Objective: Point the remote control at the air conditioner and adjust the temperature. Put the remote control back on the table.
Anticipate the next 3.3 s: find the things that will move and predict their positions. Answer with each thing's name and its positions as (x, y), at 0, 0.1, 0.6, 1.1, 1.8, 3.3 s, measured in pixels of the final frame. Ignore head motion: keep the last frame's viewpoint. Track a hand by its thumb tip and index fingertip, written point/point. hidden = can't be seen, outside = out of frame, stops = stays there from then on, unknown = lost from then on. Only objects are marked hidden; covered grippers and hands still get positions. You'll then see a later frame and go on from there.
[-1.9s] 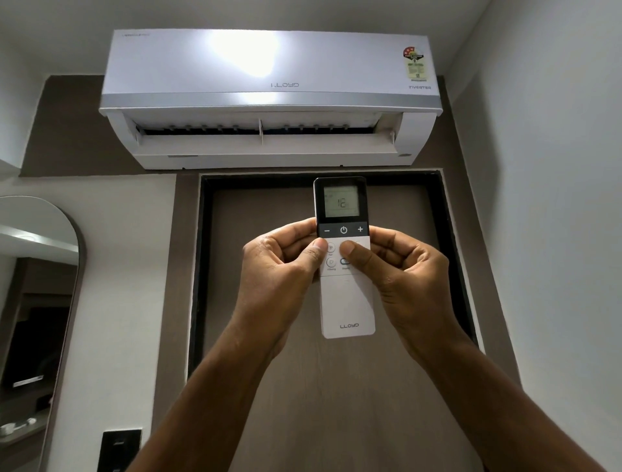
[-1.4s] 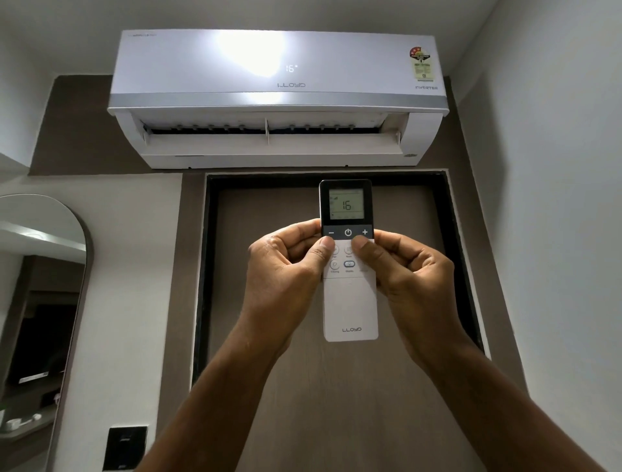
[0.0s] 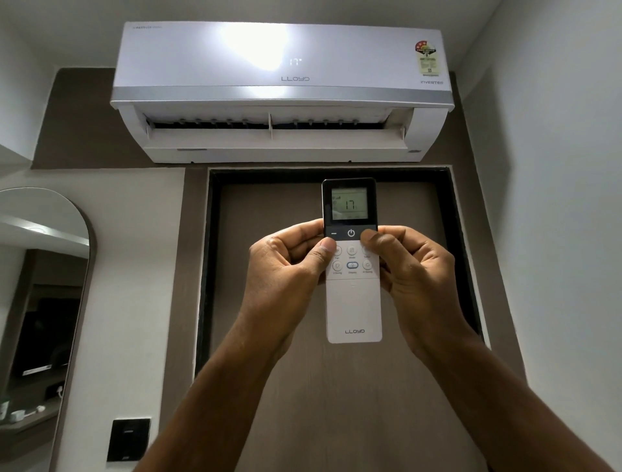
white AC remote control: (352, 260) (351, 259) (349, 261) (354, 259) (358, 276) hidden
left hand: (333, 242)/(332, 223) (333, 241)/(332, 223) (331, 243)/(331, 222) (334, 241)/(335, 223) (339, 260)/(343, 239) unknown
right hand: (378, 239)/(368, 241) (377, 238)/(369, 242) (375, 242)/(367, 244) (379, 239)/(370, 243) (383, 258)/(372, 260) unknown

